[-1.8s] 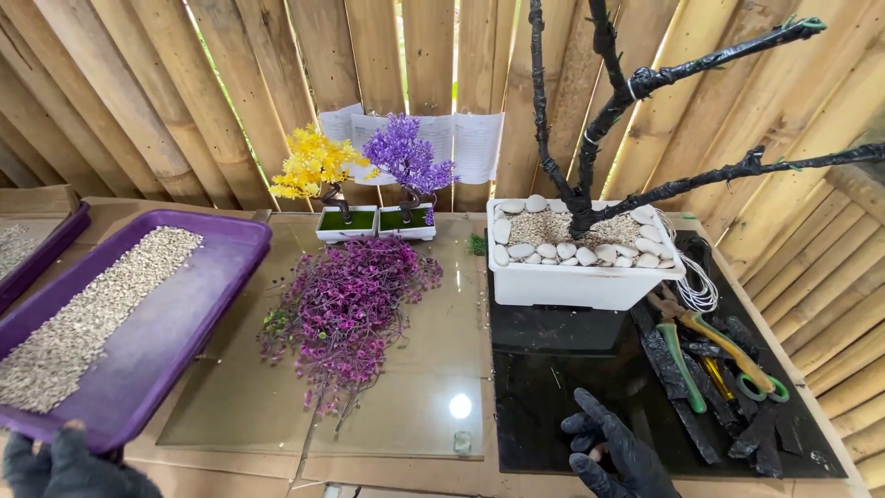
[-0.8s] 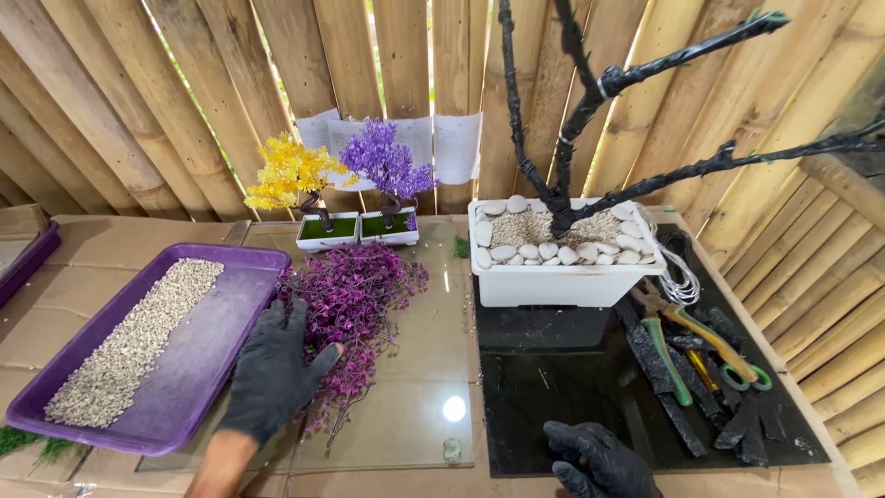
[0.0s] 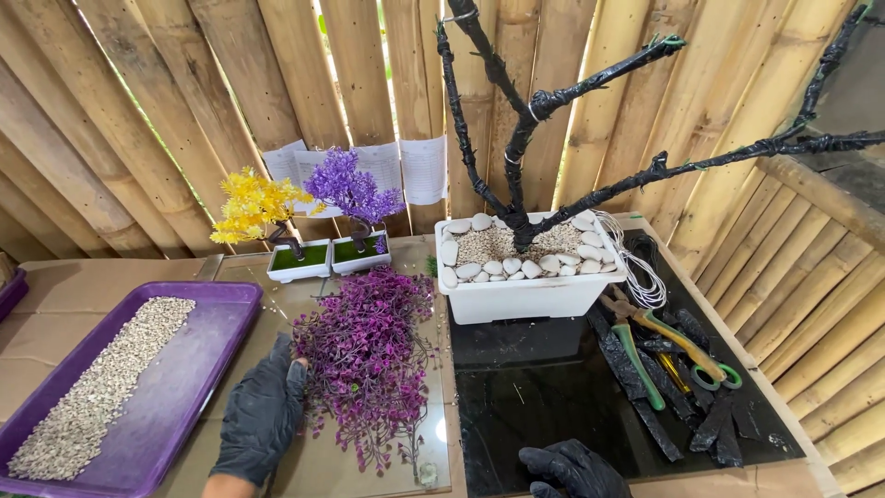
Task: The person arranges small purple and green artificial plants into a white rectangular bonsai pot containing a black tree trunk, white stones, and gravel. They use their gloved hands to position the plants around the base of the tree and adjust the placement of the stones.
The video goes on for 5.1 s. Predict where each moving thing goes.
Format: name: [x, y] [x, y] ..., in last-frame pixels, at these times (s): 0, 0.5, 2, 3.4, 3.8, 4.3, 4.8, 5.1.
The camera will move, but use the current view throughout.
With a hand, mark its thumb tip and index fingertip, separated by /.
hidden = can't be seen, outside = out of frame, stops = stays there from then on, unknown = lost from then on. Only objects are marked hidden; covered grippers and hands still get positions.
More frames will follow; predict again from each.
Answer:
left hand: [303, 367]/[288, 337] [276, 391]/[275, 360] [376, 351]/[375, 355] [334, 398]/[324, 316] [337, 363]/[353, 303] [359, 296]/[370, 262] [342, 261]/[337, 217] [349, 341]/[342, 294]
right hand: [535, 480]/[525, 447] [534, 484]/[518, 448] [422, 348]/[415, 323] [349, 349]/[348, 297] [351, 336]/[346, 310] [390, 316]/[380, 292] [491, 355]/[461, 327] [410, 399]/[418, 331]

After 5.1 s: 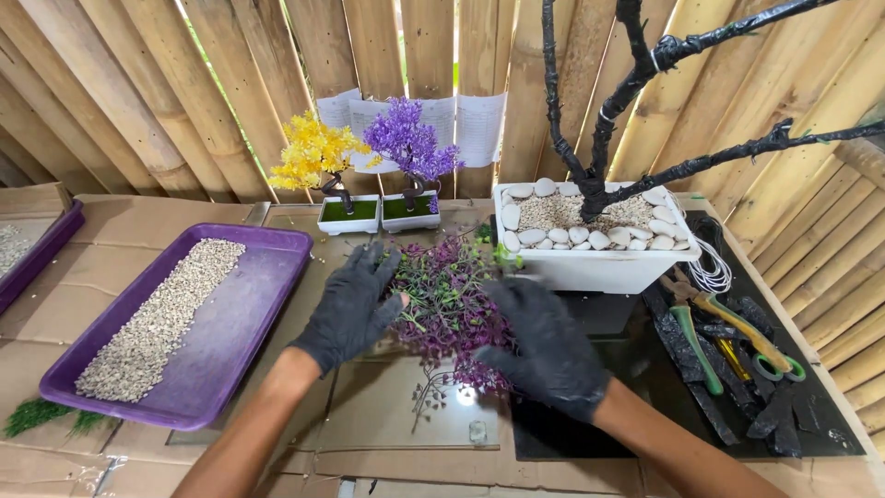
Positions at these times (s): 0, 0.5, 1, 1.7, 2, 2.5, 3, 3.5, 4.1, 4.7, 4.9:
bunch of purple and green artificial plants: [445, 304] [392, 309] [408, 326] [409, 325] [409, 321] [404, 333] [404, 329] [429, 329] stops
small green leafy sprig: hidden hidden hidden [421, 265] [433, 244] [409, 264] [435, 230] [483, 276] [564, 263] [536, 226] [542, 229]
left hand: [407, 296]/[401, 249] [365, 295]/[348, 249] [424, 318]/[405, 262] [413, 332]/[394, 269] [412, 329]/[389, 273] [397, 303]/[391, 286] [387, 304]/[382, 288] [430, 315]/[428, 288] [510, 286]/[509, 295] [564, 241]/[555, 233] [577, 258]/[567, 245]
right hand: [468, 357]/[479, 293] [427, 375]/[407, 313] [421, 275]/[409, 246] [431, 261]/[430, 246] [449, 251]/[448, 240] [426, 268]/[424, 260] [467, 219]/[460, 219] [512, 276]/[509, 273] [590, 301]/[609, 240] [603, 264]/[615, 241] [589, 270]/[598, 250]

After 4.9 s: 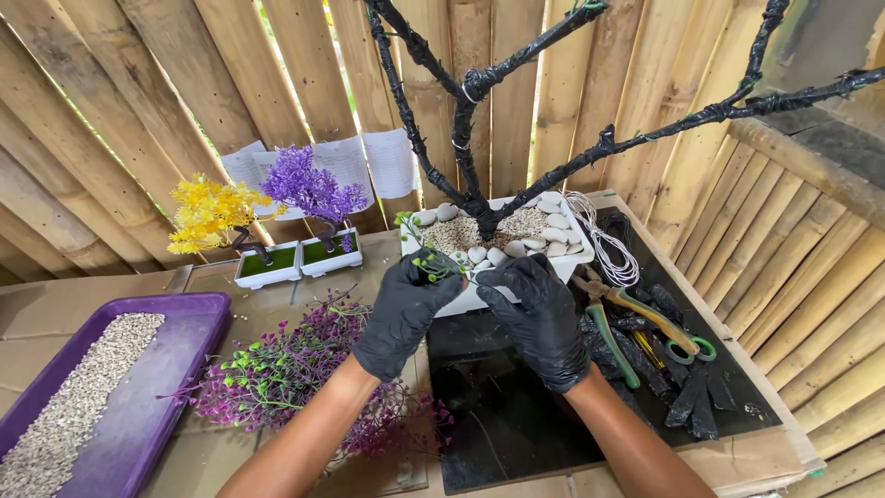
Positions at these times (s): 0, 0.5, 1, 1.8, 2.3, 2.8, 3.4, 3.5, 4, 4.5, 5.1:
small green leafy sprig: [429, 256] [396, 306] [400, 313] [405, 321] stops
left hand: [469, 279]/[458, 267] [412, 282]/[414, 250] [470, 305]/[457, 289] [462, 237]/[453, 231] [463, 238]/[454, 236] [462, 239]/[455, 236] [467, 238]/[460, 235] [466, 238]/[460, 236] [468, 235]/[464, 232] [470, 235]/[464, 233] [454, 239]/[448, 229]
right hand: [478, 289]/[480, 269] [486, 289]/[482, 288] [484, 294]/[480, 288] [518, 258]/[517, 245] [518, 262]/[515, 248] [516, 263]/[515, 248] [517, 265]/[512, 253] [517, 265]/[513, 252] [514, 266]/[511, 253] [512, 267]/[511, 255] [527, 248]/[530, 238]

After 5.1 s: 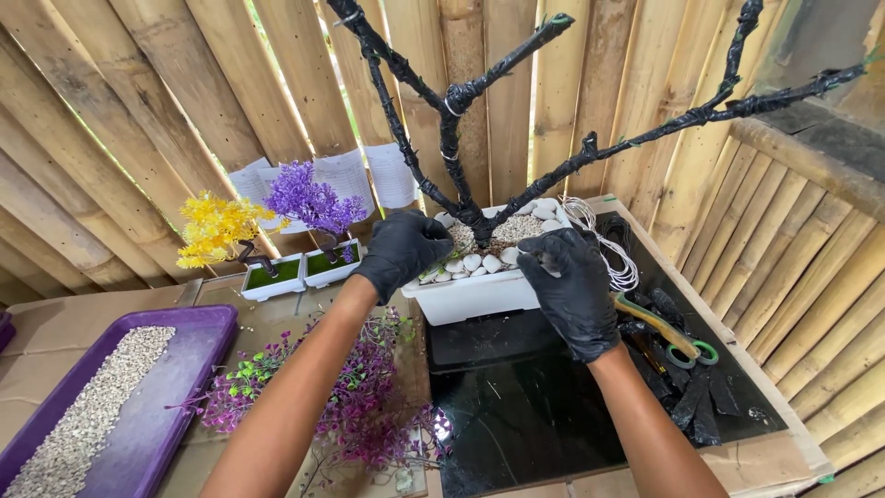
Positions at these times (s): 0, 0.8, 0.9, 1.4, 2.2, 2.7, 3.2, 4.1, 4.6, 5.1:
left hand: [451, 247]/[446, 238] [467, 246]/[460, 243] stops
right hand: [519, 254]/[522, 244] [488, 238]/[493, 225] [487, 237]/[492, 228] [489, 236]/[495, 235] [490, 234]/[495, 232] [492, 233]/[494, 232] [491, 231]/[493, 232] [493, 232]/[496, 235] stops

